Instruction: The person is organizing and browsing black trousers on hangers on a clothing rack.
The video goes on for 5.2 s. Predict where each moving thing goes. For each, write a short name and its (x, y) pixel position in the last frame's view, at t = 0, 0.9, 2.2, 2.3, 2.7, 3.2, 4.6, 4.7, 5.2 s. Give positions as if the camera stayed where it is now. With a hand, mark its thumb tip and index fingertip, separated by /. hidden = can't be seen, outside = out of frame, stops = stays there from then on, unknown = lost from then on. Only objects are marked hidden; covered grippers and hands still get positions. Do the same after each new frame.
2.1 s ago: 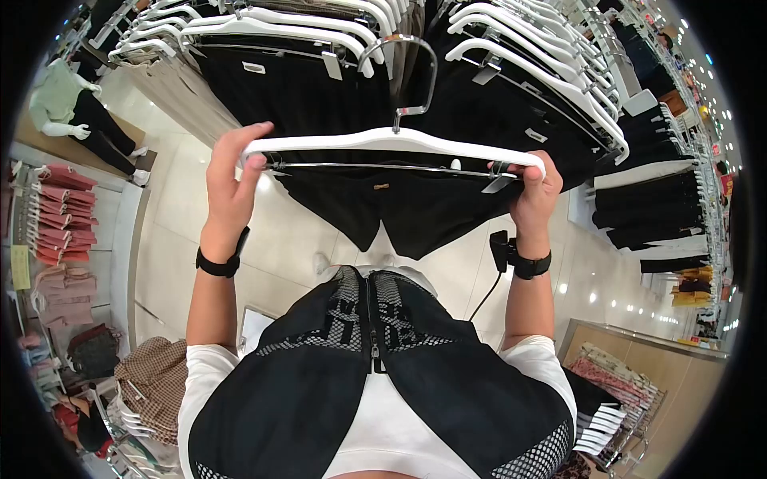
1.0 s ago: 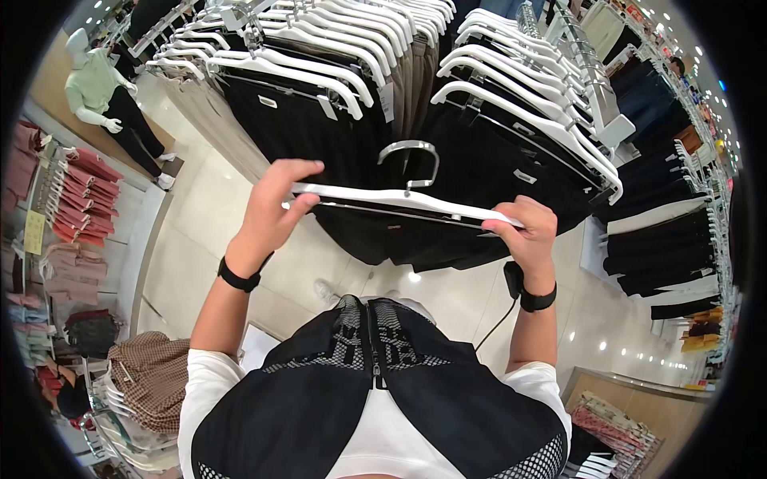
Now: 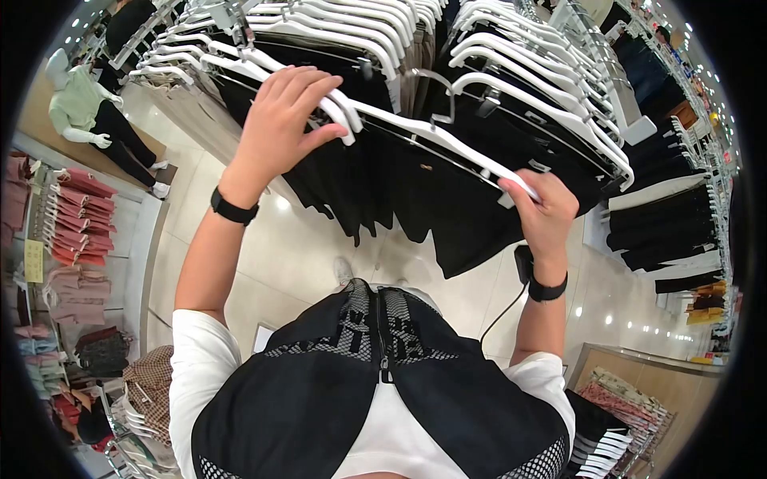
black shorts with bronze badge on white hanger: (441, 194) (315, 65) (330, 65) (330, 65) (330, 65) (330, 65) hidden hidden hidden
black shorts with white badge on white hanger: (521, 156) (521, 156) (521, 156) (521, 156) (521, 156) (527, 191) (538, 161) (540, 164) (572, 184)
black shorts with white badge on white hanger: (300, 162) (258, 121) (279, 116) stops
black shorts on white hanger: (312, 96) (289, 70) (307, 80) stops
left hand: (342, 127)/(338, 77) (320, 120)/(319, 85) (339, 111)/(340, 86) (368, 137)/(375, 122) (466, 145)/(447, 98) (473, 155)/(469, 145) (463, 126)/(458, 96) (466, 123)/(458, 92) (485, 166)/(460, 143)
right hand: (503, 179)/(515, 177) (335, 57)/(348, 51) (548, 170)/(560, 157) (550, 184)/(557, 172) (589, 210)/(605, 200) (607, 195)/(605, 188) (640, 167)/(618, 156) (640, 168)/(618, 161) (625, 173)/(622, 174)

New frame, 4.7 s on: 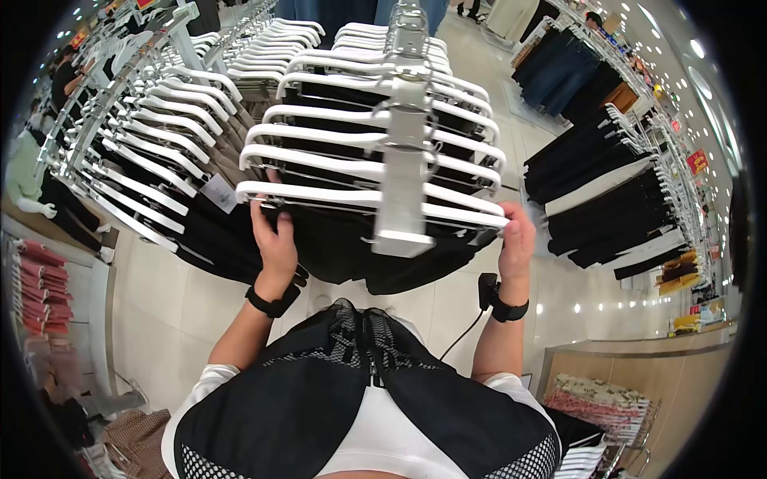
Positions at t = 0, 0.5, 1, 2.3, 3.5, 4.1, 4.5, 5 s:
black shorts with white badge on white hanger: (366, 245) (390, 263) (397, 266) (355, 263) (356, 302) (348, 307) (331, 306) (284, 337)
left hand: (281, 213)/(267, 181) (298, 261)/(266, 244) (315, 284)/(300, 266) (272, 241)/(281, 224) (289, 275)/(299, 265) (277, 266)/(291, 259) (289, 326)/(298, 302) (295, 326)/(304, 304)
right hand: (514, 222)/(490, 211) (491, 234)/(495, 229) (489, 245)/(489, 233) (487, 247)/(500, 240) (416, 359)/(458, 352) (446, 349)/(462, 345) (422, 356)/(453, 344) (328, 390)/(350, 382)

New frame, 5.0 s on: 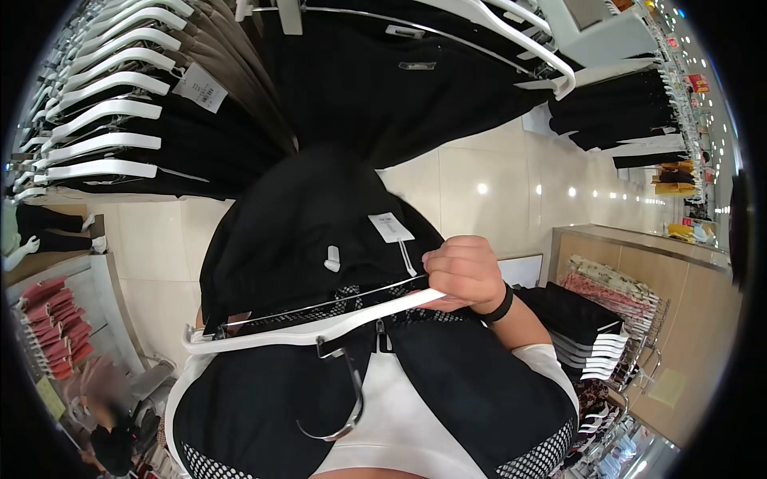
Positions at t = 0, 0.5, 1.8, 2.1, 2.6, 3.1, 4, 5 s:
black shorts with white badge on white hanger: (318, 245) (366, 235) (491, 149) (486, 193) (406, 143) (392, 130) (447, 115) (453, 79)
black shorts with metal badge on white hanger: (389, 84) (389, 84) (389, 84) (389, 84) (389, 84) (389, 84) (389, 84) (403, 62)
left hand: (330, 226)/(333, 196) (348, 221)/(346, 193) (364, 222)/(362, 218) (356, 233)/(350, 226) (300, 204)/(302, 191) (294, 188)/(294, 182) (450, 165)/(442, 146) (542, 91)/(537, 70)
right hand: (408, 298)/(434, 279) (470, 274)/(490, 245) (635, 131)/(629, 120) (628, 175)/(622, 155) (567, 112)/(577, 117) (532, 90)/(546, 92) (590, 100)/(584, 70) (545, 53)/(546, 34)

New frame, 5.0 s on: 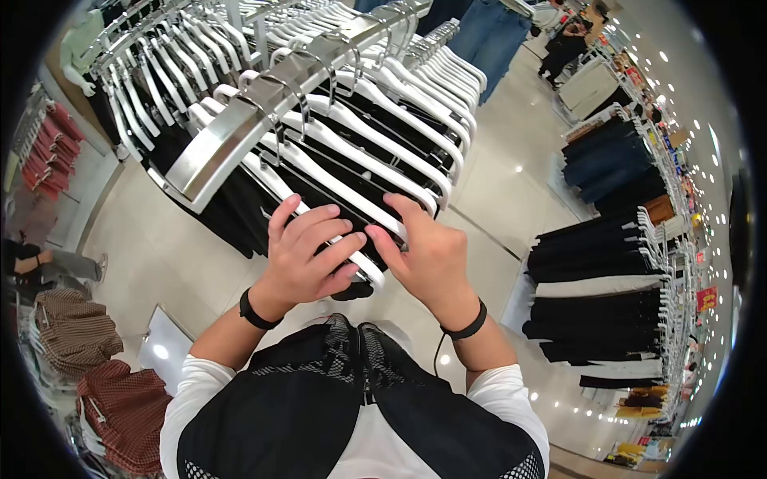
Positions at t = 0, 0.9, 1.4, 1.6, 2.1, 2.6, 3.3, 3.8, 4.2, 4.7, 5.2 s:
black shorts with white badge on white hanger: (264, 216) (339, 263) (325, 254) stops
black shorts with metal badge on white hanger: (330, 198) (381, 228) (427, 250) (455, 263) (457, 267) (447, 263) (448, 252) (415, 341) (425, 305) (439, 293) (437, 272)
left hand: (351, 261)/(356, 240) (361, 265)/(368, 236) (419, 327)/(411, 307) (428, 308)/(423, 291) (432, 313)/(420, 293) (426, 321)/(415, 300) (377, 320)/(381, 310) (357, 304)/(363, 300) (351, 341)/(355, 327) (365, 325)/(362, 312) (404, 345)/(395, 337)
right hand: (376, 226)/(391, 207) (490, 232)/(493, 228) (549, 242)/(548, 239) (570, 254)/(568, 248) (572, 238)/(568, 234) (572, 222)/(558, 221) (604, 219)/(587, 212) (554, 324)/(541, 316) (573, 298)/(561, 283) (571, 241)/(551, 230) (560, 204)/(540, 198)

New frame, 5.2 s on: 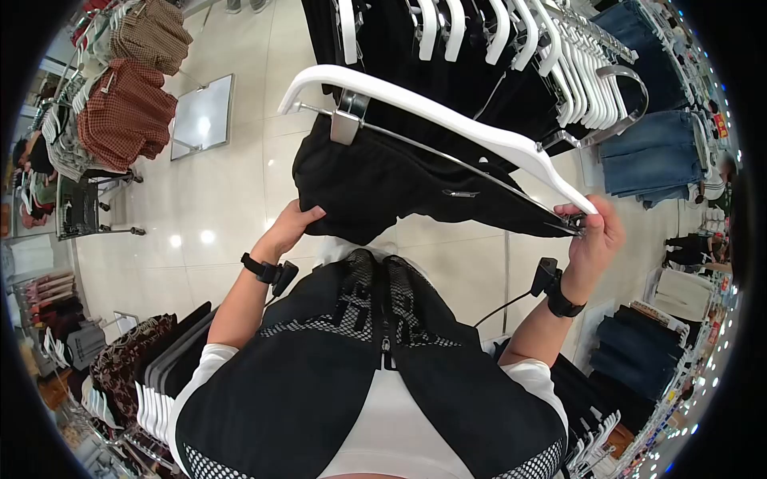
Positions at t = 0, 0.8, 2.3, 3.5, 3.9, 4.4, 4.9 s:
black shorts with white badge on white hanger: (336, 42) (336, 42) outside outside (283, 2) stops
black shorts with metal badge on white hanger: (419, 186) (394, 207) (393, 136) (341, 18) (326, 33) stops
black shorts with silver buckle on white hanger: (401, 48) (401, 48) (401, 48) (401, 48) (401, 48) (401, 48) (366, 35)
left hand: (324, 209)/(329, 201) (316, 173)/(330, 168) (344, 42)/(357, 2) (278, 41)/(296, 19) (271, 33)/(286, 13) (373, 125)/(394, 82) (359, 79)/(359, 58)
right hand: (597, 217)/(580, 197) (562, 240)/(554, 228) (477, 181)/(477, 182) outside (353, 24)/(368, 3) (441, 41)/(465, 21) (483, 61)/(489, 26)

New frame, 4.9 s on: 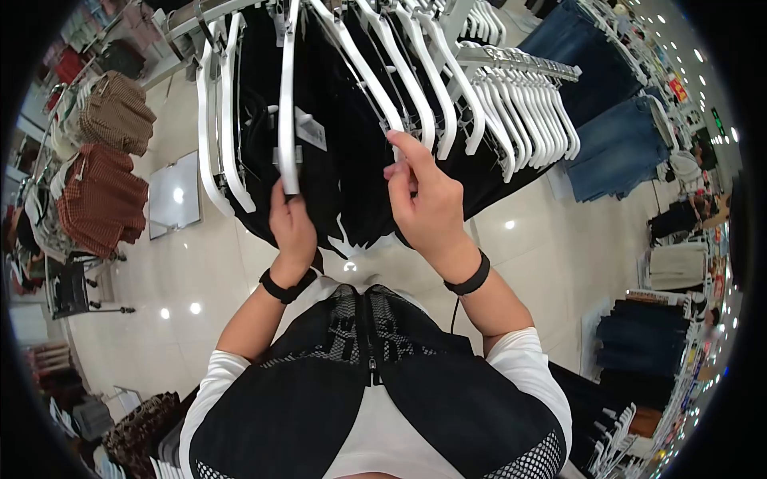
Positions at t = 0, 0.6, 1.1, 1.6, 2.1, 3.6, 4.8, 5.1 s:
black shorts with silver buckle on white hanger: (291, 150) (316, 140) (293, 160) (355, 294) (439, 344) (468, 356) (409, 301) (414, 270)
left hand: (294, 193)/(291, 170) (352, 214)/(359, 196) (322, 217)/(334, 196) (347, 239)/(330, 204) (396, 264)/(395, 250) (373, 289)/(381, 281) (346, 248)/(358, 259) (338, 246)/(347, 263)
right hand: (397, 168)/(395, 133) (336, 140)/(359, 123) (376, 151)/(386, 138) (461, 386)/(465, 373) (518, 389)/(519, 386) (531, 373)/(530, 369) (537, 350)/(516, 362) (546, 345)/(520, 357)

